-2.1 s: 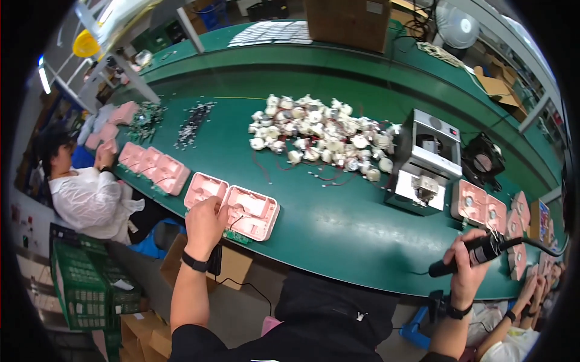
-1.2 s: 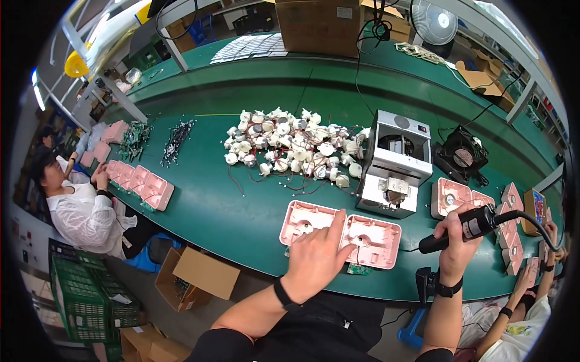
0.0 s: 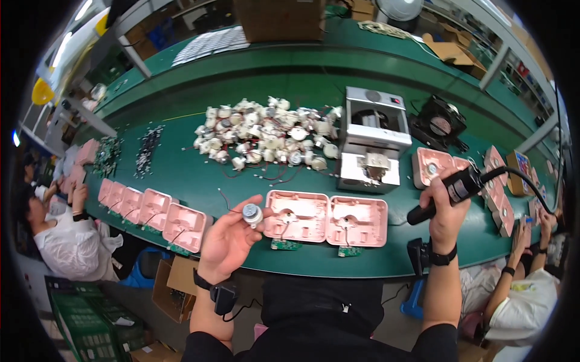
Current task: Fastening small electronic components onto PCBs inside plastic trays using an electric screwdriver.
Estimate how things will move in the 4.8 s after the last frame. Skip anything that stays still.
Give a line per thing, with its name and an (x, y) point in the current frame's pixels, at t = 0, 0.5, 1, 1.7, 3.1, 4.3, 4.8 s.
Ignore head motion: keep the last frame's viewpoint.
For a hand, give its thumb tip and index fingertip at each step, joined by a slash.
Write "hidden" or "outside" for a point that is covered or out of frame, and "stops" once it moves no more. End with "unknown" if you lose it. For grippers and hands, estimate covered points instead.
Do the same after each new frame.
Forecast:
black electric screwdriver: (448, 195) (443, 185) (444, 190) (468, 156) (410, 206) (423, 204) (381, 199)
small white motor with wires: (253, 214) (325, 224) (352, 224) (349, 221) (348, 221) (344, 219) (354, 220)
left hand: (238, 208)/(254, 196) (327, 234)/(330, 214) (341, 234)/(350, 217) (342, 229)/(348, 211) (344, 229)/(350, 213) (345, 227)/(349, 201) (348, 227)/(350, 202)
right hand: (434, 178)/(440, 176) (424, 176)/(431, 176) (420, 182)/(428, 182) (443, 133)/(441, 137) (374, 196)/(387, 184) (386, 195)/(396, 178) (340, 199)/(354, 186)

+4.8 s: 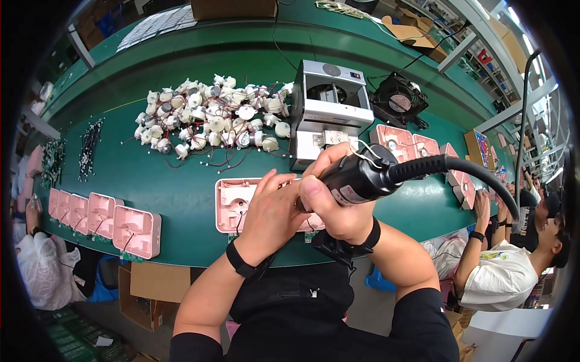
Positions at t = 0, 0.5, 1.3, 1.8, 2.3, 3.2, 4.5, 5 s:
black electric screwdriver: (349, 183) (437, 140) (465, 202) (467, 220) (457, 220) (454, 229) (453, 235) (453, 242)
small white motor with wires: (315, 205) (325, 205) (345, 207) stops
small white motor with wires: hidden hidden (214, 136) (209, 119) (232, 144) (254, 158) (224, 195) (271, 226)
left hand: (308, 212)/(309, 185) (322, 212)/(325, 187) (222, 145)/(218, 133) (213, 122)/(203, 117) (223, 144)/(228, 141) (250, 162)/(243, 134) (222, 193)/(223, 171) (272, 231)/(278, 217)
right hand: (303, 184)/(318, 169) (418, 117)/(417, 109) (483, 192)/(473, 177) (475, 213)/(468, 197) (458, 213)/(451, 197) (452, 228)/(447, 206) (453, 239)/(447, 210) (455, 249)/(448, 219)

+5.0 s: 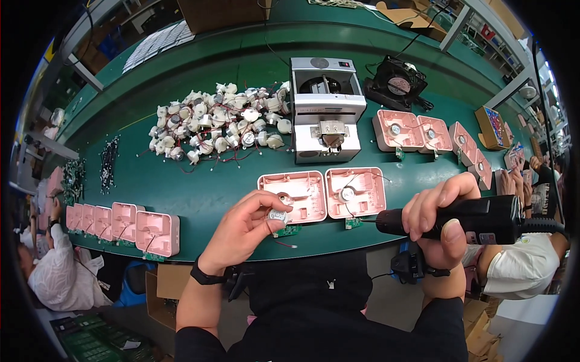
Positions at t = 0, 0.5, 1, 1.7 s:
black electric screwdriver: (451, 220) (450, 221) (419, 215) (330, 164)
small white motor with wires: (276, 217) (278, 208) (283, 200) (285, 200)
left hand: (278, 222)/(283, 208) (276, 215)/(279, 198) (277, 207)/(283, 188) (283, 210)/(285, 191)
right hand: (451, 227)/(445, 195) (444, 233)/(443, 194) (404, 224)/(403, 185) (290, 169)/(305, 150)

